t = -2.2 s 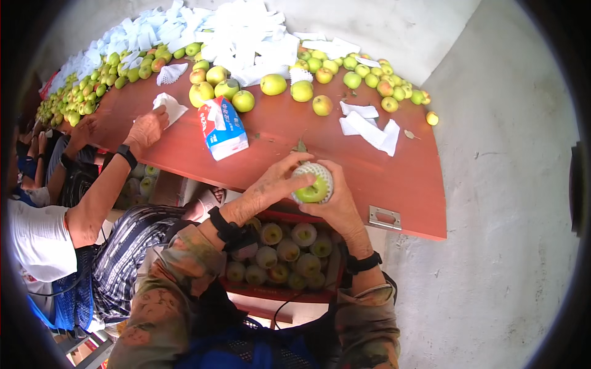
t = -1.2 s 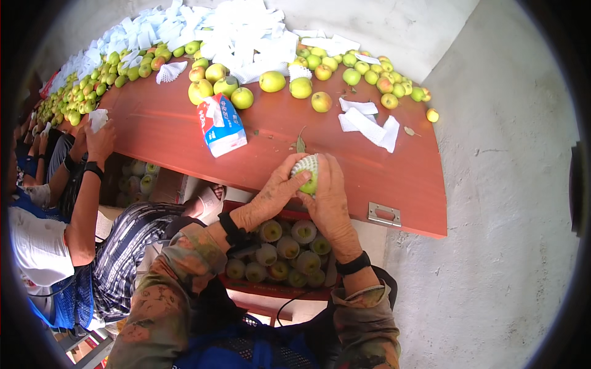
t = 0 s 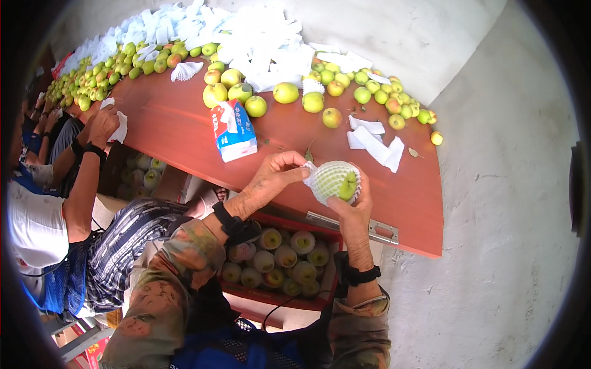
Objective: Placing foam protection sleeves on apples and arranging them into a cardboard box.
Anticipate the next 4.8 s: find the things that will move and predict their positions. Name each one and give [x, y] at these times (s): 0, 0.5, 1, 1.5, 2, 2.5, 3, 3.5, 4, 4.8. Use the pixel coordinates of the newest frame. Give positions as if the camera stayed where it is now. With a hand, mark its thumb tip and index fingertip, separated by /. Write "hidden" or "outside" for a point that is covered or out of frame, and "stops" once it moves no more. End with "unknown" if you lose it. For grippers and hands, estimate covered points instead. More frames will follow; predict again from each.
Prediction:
green apple in white foam sleeve: [335, 184] [339, 183] [335, 183] [316, 185] [324, 210] [315, 204] [317, 197] [315, 189] [329, 176] [314, 199]
left hand: [307, 170]/[311, 168] [311, 178]/[312, 172] [309, 174]/[309, 174] [314, 181]/[304, 168] [315, 216]/[323, 178] [310, 210]/[317, 176] [317, 197]/[314, 177] [312, 180]/[310, 175] [303, 169]/[312, 171] [319, 190]/[317, 178]
right hand: [326, 197]/[347, 163] [325, 193]/[350, 163] [317, 192]/[344, 165] [299, 198]/[333, 169] [345, 185]/[326, 179] [337, 191]/[332, 184] [338, 188]/[337, 181] [304, 208]/[326, 170] [318, 191]/[341, 162] [308, 215]/[328, 174]

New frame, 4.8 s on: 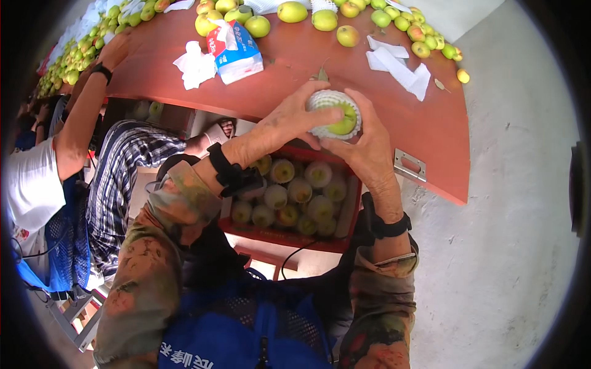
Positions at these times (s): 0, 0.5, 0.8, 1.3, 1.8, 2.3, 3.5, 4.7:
green apple in white foam sleeve: [333, 115] [324, 144] [311, 162] [284, 204] [301, 220] stops
left hand: [339, 107]/[335, 97] [318, 173]/[323, 112] [314, 187]/[308, 135] [291, 221]/[280, 187] [296, 233]/[304, 207] [291, 222]/[301, 206] [320, 112]/[319, 115] [370, 65]/[379, 63]
right hand: [325, 139]/[348, 92] [321, 167]/[330, 125] [309, 188]/[314, 147] [340, 170]/[341, 144] [351, 183]/[351, 160] [351, 190]/[353, 168] [351, 161]/[350, 140] [343, 150]/[347, 132]

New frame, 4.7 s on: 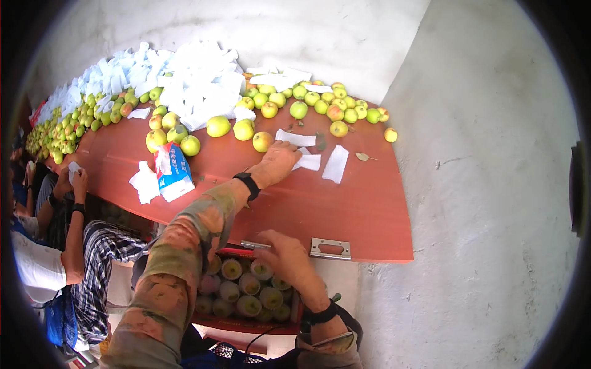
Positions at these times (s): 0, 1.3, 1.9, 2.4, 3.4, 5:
flat white foam sleeve: [301, 155] [241, 215] [242, 216] [237, 216] [214, 216] [206, 209]
left hand: [288, 160]/[296, 156] [235, 218]/[238, 206] [240, 222]/[238, 214] [235, 220]/[228, 201] [216, 206]/[212, 203] [212, 198]/[210, 195]
right hand: [260, 249]/[263, 232] [255, 225]/[256, 201] [261, 224]/[255, 208] [254, 216]/[248, 198] [246, 145]/[249, 142] [259, 111]/[259, 100]

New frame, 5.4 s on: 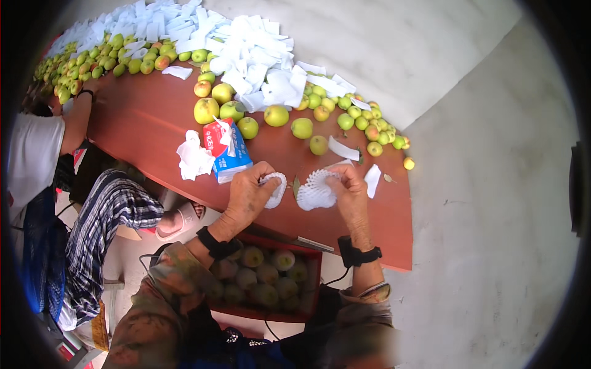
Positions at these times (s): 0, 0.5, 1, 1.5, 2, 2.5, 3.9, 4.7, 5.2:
flat white foam sleeve: [274, 189] [282, 217] [277, 210] [278, 211] [275, 204] [279, 202] [283, 213] [273, 192] [279, 199]
flared white foam net sleeve: [318, 190] [313, 201] [308, 201] [305, 193] [313, 191] [309, 192] [303, 194] [314, 201] [298, 205]
left hand: [271, 178]/[272, 177] [285, 206]/[295, 202] [281, 197]/[288, 196] [279, 195]/[288, 193] [275, 192]/[287, 190] [277, 186]/[285, 185] [276, 197]/[290, 194] [267, 184]/[270, 176] [269, 193]/[287, 179]
right hand: [328, 177]/[329, 171] [324, 194]/[329, 191] [317, 199]/[323, 182] [302, 210]/[315, 189] [323, 195]/[320, 188] [316, 195]/[314, 191] [313, 203]/[315, 197] [321, 198]/[325, 191] [292, 210]/[301, 187]

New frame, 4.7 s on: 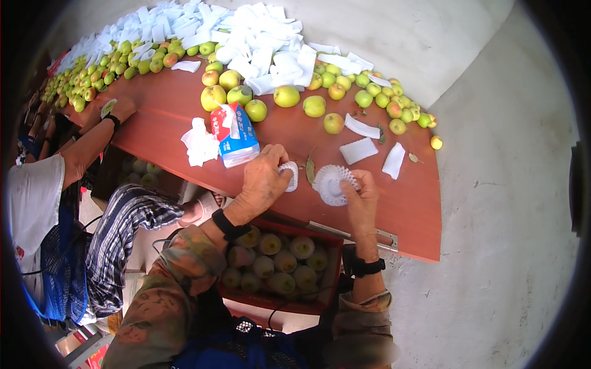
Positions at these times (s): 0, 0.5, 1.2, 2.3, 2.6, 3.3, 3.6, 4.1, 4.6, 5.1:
flat white foam sleeve: [289, 176] [297, 184] [307, 209] [308, 190] [294, 166] [295, 171] [308, 169] stops
flared white foam net sleeve: [334, 184] [318, 189] [322, 181] [353, 174] [355, 179] [340, 181] [339, 189] [326, 197] [339, 188] [337, 176]
yellow-green apple with red blush: [333, 124] [333, 124] [333, 124] [333, 124] [333, 124] [333, 124] [333, 124] [337, 117] [341, 134] [322, 190]
left hand: [282, 168]/[285, 159] [285, 178]/[304, 162] [297, 194]/[315, 191] [296, 182]/[301, 173] [280, 164]/[292, 150] [281, 189]/[295, 172] [282, 191]/[294, 166] [332, 136]/[344, 115] [335, 146]/[349, 123] [315, 210]/[327, 169]
right hand: [343, 181]/[347, 174] [311, 195]/[320, 169] [320, 192]/[326, 169] [347, 184]/[356, 174] [360, 191]/[364, 179] [348, 191]/[349, 180] [351, 193]/[351, 188] [340, 202]/[339, 196] [345, 194]/[349, 187] [334, 185]/[337, 177]

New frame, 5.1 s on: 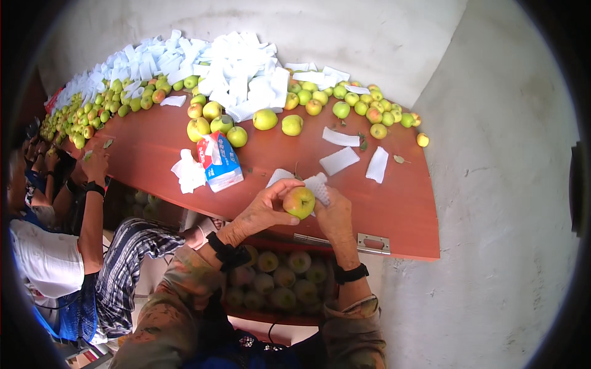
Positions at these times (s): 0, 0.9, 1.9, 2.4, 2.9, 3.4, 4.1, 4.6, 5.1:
flared white foam net sleeve: [318, 188] [318, 190] [319, 199] [314, 195] [327, 202] [330, 203] [312, 181] [310, 184] [304, 166]
yellow-green apple with red blush: [298, 202] [286, 183] [300, 210] [295, 202] [285, 197] [292, 211] [287, 198] [290, 195] [293, 193]
left hand: [296, 222]/[304, 183] [275, 180]/[287, 167] [299, 224]/[306, 196] [292, 213]/[301, 190] [277, 203]/[292, 180] [280, 216]/[302, 196] [281, 205]/[295, 181] [287, 205]/[295, 181] [292, 206]/[293, 175]
right hand: [316, 197]/[318, 189] [315, 189]/[315, 185] [318, 188]/[317, 183] [316, 195]/[316, 177] [338, 198]/[335, 174] [337, 199]/[337, 169] [317, 191]/[326, 182] [321, 192]/[327, 175] [296, 205]/[304, 178]

